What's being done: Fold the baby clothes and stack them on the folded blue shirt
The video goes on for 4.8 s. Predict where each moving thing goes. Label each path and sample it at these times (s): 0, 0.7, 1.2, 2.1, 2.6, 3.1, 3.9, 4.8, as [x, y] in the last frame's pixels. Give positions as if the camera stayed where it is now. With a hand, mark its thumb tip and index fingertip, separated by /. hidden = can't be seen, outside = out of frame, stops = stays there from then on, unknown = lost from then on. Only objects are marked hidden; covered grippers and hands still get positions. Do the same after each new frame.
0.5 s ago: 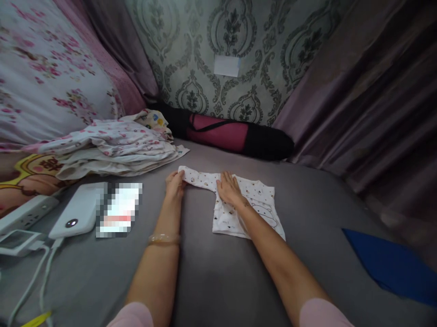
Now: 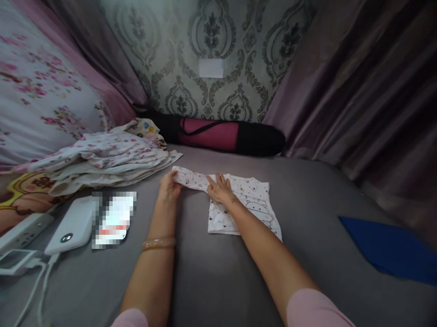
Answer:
left hand: [178, 173]/[176, 169] [228, 156]/[228, 159] [225, 185]/[227, 176] [232, 188]/[228, 181] [231, 188]/[223, 178] [227, 187]/[220, 180] [236, 228]/[237, 213] [215, 237]/[216, 234]
right hand: [210, 187]/[208, 176] [255, 183]/[249, 182] [251, 184]/[248, 178] [237, 192]/[235, 183] [252, 186]/[257, 179] [259, 189]/[263, 183] [246, 224]/[245, 209] [278, 238]/[274, 226]

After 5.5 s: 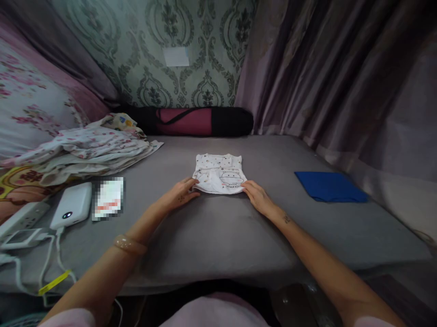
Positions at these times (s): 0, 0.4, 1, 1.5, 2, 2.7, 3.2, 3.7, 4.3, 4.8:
white baby shirt with small animal print: [218, 174] [219, 175] [219, 186] [220, 172] stops
left hand: [200, 192]/[200, 186] [196, 188]/[202, 185] [190, 204]/[197, 202] [198, 162]/[200, 160] [198, 165]/[198, 166] [218, 170]/[216, 166] [218, 174]/[213, 166] [214, 173]/[208, 165] [207, 174]/[202, 168] [203, 174]/[200, 167]
right hand: [245, 190]/[238, 188] [247, 190]/[238, 189] [256, 206]/[243, 207] [244, 163]/[239, 161] [241, 167]/[242, 166] [221, 172]/[220, 166] [220, 176]/[218, 167] [226, 170]/[227, 162] [231, 172]/[237, 166] [215, 173]/[216, 166]

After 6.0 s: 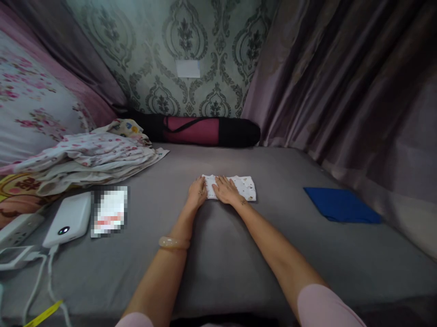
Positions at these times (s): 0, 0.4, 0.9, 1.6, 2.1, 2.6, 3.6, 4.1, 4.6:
left hand: [204, 184]/[207, 178] [196, 181]/[199, 175] [191, 180]/[193, 173] [220, 188]/[220, 181] [218, 187]/[214, 179] [212, 183]/[207, 176] [209, 177]/[204, 173] [209, 181]/[207, 177] [204, 185]/[206, 183]
right hand: [213, 185]/[216, 177] [205, 184]/[208, 176] [197, 187]/[202, 177] [224, 189]/[222, 180] [227, 187]/[228, 179] [238, 182]/[243, 175] [249, 178]/[249, 174] [263, 189]/[259, 185] [256, 189]/[252, 188]

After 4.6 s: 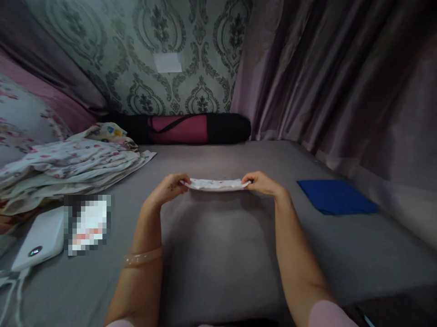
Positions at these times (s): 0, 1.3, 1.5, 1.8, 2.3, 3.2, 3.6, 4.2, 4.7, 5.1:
white baby shirt with small animal print: [216, 184] [217, 193] stops
left hand: [188, 188]/[192, 185] [212, 191]/[210, 182] [212, 191]/[210, 182] [206, 182]/[204, 174] [209, 188]/[209, 180] [206, 188]/[200, 181] [200, 188]/[193, 180] [185, 175]/[190, 181] [178, 174]/[186, 180] [175, 173]/[183, 177]
right hand: [245, 187]/[242, 186] [214, 193]/[212, 181] [214, 193]/[213, 182] [207, 195]/[206, 181] [214, 191]/[213, 181] [224, 188]/[227, 178] [233, 185]/[237, 177] [226, 186]/[227, 179] [205, 192]/[205, 182] [196, 189]/[199, 180]

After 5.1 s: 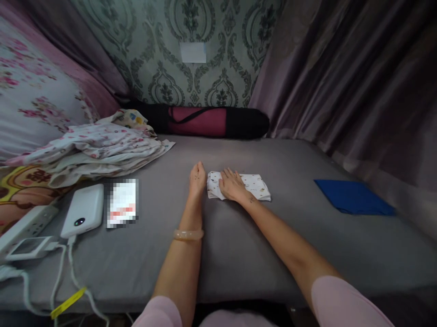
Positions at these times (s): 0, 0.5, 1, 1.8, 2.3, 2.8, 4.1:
white baby shirt with small animal print: [238, 186] [239, 186] [241, 185] [242, 188] [244, 189] [259, 190] [370, 193]
left hand: [200, 163]/[206, 168] [204, 164]/[210, 169] [230, 184]/[232, 177] [229, 182]/[225, 175] [213, 183]/[210, 185] [232, 180]/[224, 179] [343, 192]/[339, 187]
right hand: [218, 180]/[220, 171] [208, 181]/[209, 172] [234, 185]/[234, 175] [253, 181]/[253, 175] [260, 184]/[261, 188] [266, 190]/[266, 191] [397, 198]/[387, 189]

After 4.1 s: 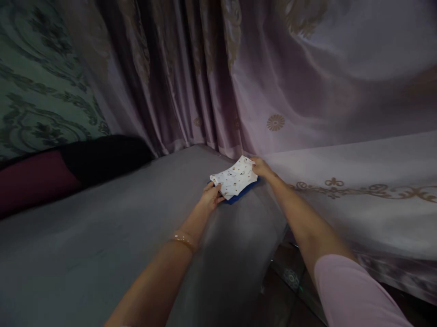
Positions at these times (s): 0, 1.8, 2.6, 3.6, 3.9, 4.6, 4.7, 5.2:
left hand: [223, 185]/[221, 180] [72, 271]/[76, 265] unknown
right hand: [254, 167]/[248, 162] [215, 182]/[217, 175] [136, 219]/[145, 206] [65, 269]/[79, 246] [65, 269]/[79, 246] [65, 269]/[77, 247] [66, 269]/[78, 247] [61, 261]/[64, 247]

